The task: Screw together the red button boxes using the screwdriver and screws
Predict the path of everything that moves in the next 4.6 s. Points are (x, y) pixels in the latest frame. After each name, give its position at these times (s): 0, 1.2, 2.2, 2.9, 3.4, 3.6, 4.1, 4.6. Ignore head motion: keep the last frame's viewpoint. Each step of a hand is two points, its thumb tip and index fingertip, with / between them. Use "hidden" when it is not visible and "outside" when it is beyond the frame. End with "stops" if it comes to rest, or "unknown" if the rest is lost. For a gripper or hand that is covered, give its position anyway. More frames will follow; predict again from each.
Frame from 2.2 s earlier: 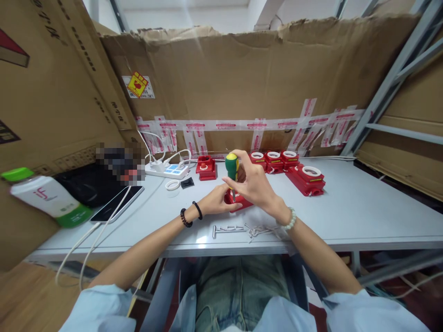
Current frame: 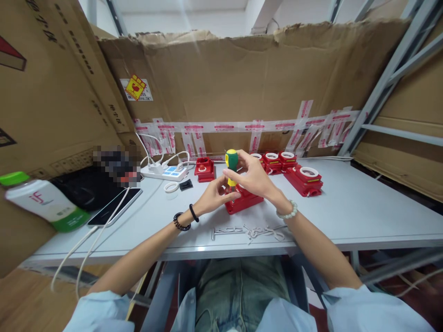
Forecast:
green and yellow screwdriver: (232, 170) (237, 171) (247, 165) (273, 150) (265, 156) (259, 160) (281, 159) (280, 160)
red button box lid: (242, 196) (242, 196) (242, 196) (244, 190) (239, 182) (234, 173) (255, 154) (256, 156)
white plastic ring: hidden hidden (248, 184) (245, 183) (239, 174) (232, 165) (257, 145) (256, 146)
left hand: (242, 195)/(236, 187) (238, 201)/(233, 198) (239, 227)/(240, 231) (244, 204)/(241, 182) (236, 196)/(235, 174) (233, 185)/(229, 166) (236, 186)/(233, 168) (243, 192)/(234, 192)
right hand: (223, 172)/(227, 162) (223, 172)/(229, 168) (233, 163)/(239, 159) (260, 147)/(265, 152) (249, 157)/(255, 162) (243, 163)/(250, 164) (264, 145)/(269, 148) (266, 145)/(270, 147)

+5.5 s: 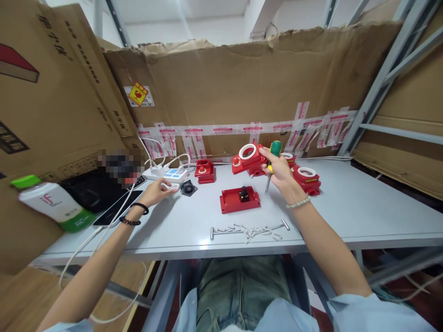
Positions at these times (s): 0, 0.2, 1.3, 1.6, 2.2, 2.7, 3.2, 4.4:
green and yellow screwdriver: (273, 160) (271, 161) (259, 181) (255, 187) (244, 173) (252, 165) (251, 166) (247, 169)
red button box lid: (248, 160) (246, 162) (242, 175) (240, 175) (228, 168) (238, 162) (236, 163) (235, 163)
white plastic ring: (248, 151) (246, 153) (234, 176) (231, 175) (221, 174) (229, 167) (227, 168) (171, 186)
left hand: (181, 190)/(171, 188) (180, 191)/(169, 190) (238, 192)/(242, 176) (232, 188)/(237, 169) (224, 161)/(225, 182) (228, 173)/(232, 157) (225, 167)/(227, 165) (178, 185)/(173, 181)

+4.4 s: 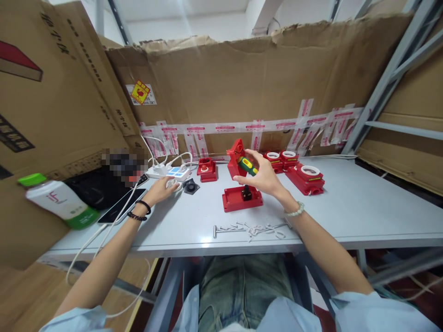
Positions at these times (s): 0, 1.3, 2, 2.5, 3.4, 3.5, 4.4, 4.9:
green and yellow screwdriver: (250, 168) (251, 167) (264, 159) (252, 168) (269, 158) (266, 161) (269, 159) (315, 166)
red button box lid: (237, 161) (237, 162) (243, 186) (233, 169) (242, 188) (242, 190) (225, 164) (225, 164)
red button box base: (242, 199) (242, 199) (242, 199) (242, 199) (242, 199) (244, 202) (228, 173) (225, 172)
left hand: (180, 184)/(175, 180) (239, 180)/(231, 153) (237, 200)/(238, 176) (242, 177)/(234, 159) (247, 193)/(242, 180) (250, 194)/(242, 183) (235, 169)/(223, 159) (235, 176)/(227, 161)
right hand: (234, 178)/(240, 151) (235, 173)/(236, 157) (252, 163)/(256, 164) (241, 170)/(247, 171) (257, 161)/(261, 165) (255, 164)/(260, 167) (257, 163)/(262, 166) (300, 174)/(314, 170)

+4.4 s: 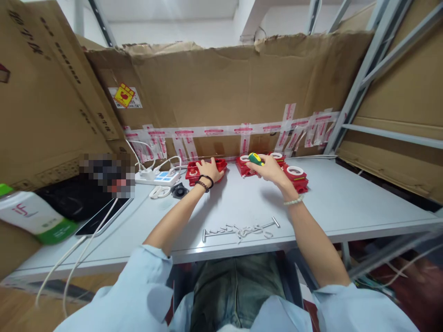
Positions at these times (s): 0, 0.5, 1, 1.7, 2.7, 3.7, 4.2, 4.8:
green and yellow screwdriver: (257, 160) (299, 166) (281, 179) (245, 177) (238, 186) (245, 200) (283, 217) (274, 221)
red button box with white ring: (294, 179) (291, 180) (269, 188) (218, 196) (213, 190) (202, 187) (211, 196) (211, 196)
left hand: (225, 171)/(213, 162) (225, 179)/(217, 163) (215, 195)/(212, 181) (227, 207)/(225, 179) (224, 199)/(219, 177) (214, 194)/(206, 175) (222, 205)/(217, 184) (223, 206)/(218, 186)
right hand: (246, 165)/(251, 167) (287, 175)/(300, 170) (272, 191)/(278, 179) (234, 187)/(243, 190) (238, 194)/(242, 195) (254, 205)/(257, 200) (296, 222)/(294, 217) (285, 227)/(285, 220)

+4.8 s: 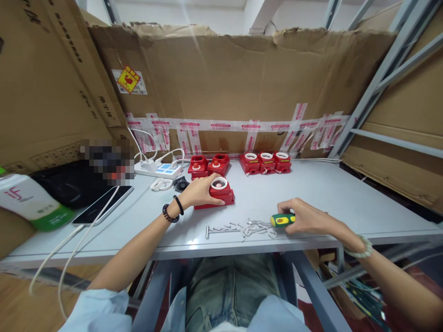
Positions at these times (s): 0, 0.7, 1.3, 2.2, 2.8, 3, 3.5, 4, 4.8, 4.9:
green and yellow screwdriver: (278, 221) (255, 164) (247, 166) (243, 168) (241, 166) (241, 167) (240, 166) (237, 166) (242, 165) (246, 166)
red button box with white ring: (216, 193) (223, 197) (224, 197) (224, 196) (225, 201) stops
left hand: (226, 203)/(222, 182) (234, 206)/(233, 182) (235, 206)/(235, 184) (234, 207)/(234, 183) (247, 190)/(240, 188) (246, 189)/(243, 189) (245, 189)/(239, 191) (246, 190)/(241, 184) (246, 188)/(240, 189) (246, 190)/(237, 189)
right hand: (289, 229)/(289, 221) (245, 158)/(251, 166) (241, 159)/(244, 154) (234, 168)/(230, 153) (232, 164)/(234, 152) (233, 165)/(233, 150) (232, 166)/(234, 155) (230, 169)/(234, 158) (233, 167)/(236, 157) (233, 165)/(236, 155)

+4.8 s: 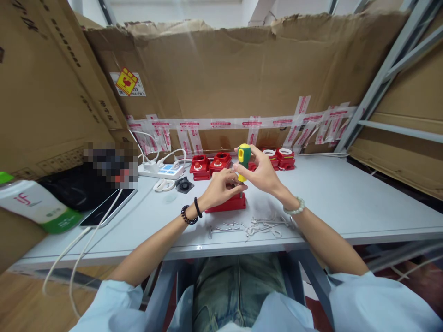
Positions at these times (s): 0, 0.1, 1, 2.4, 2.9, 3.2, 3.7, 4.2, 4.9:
green and yellow screwdriver: (243, 163) (247, 164) (261, 158) (259, 161) stops
left hand: (248, 187)/(242, 187) (249, 188)/(240, 188) (245, 193)/(240, 192) (243, 194)/(242, 195) (243, 188)/(241, 191) (239, 213)/(239, 215) (234, 224)/(241, 220) (237, 232)/(245, 225) (233, 200)/(230, 179)
right hand: (234, 166)/(237, 155) (234, 164)/(236, 153) (251, 145)/(259, 153) (247, 151)/(256, 156) (245, 152)/(255, 155) (248, 152)/(257, 155) (247, 153)/(255, 157) (246, 154)/(254, 158) (246, 153)/(253, 153)

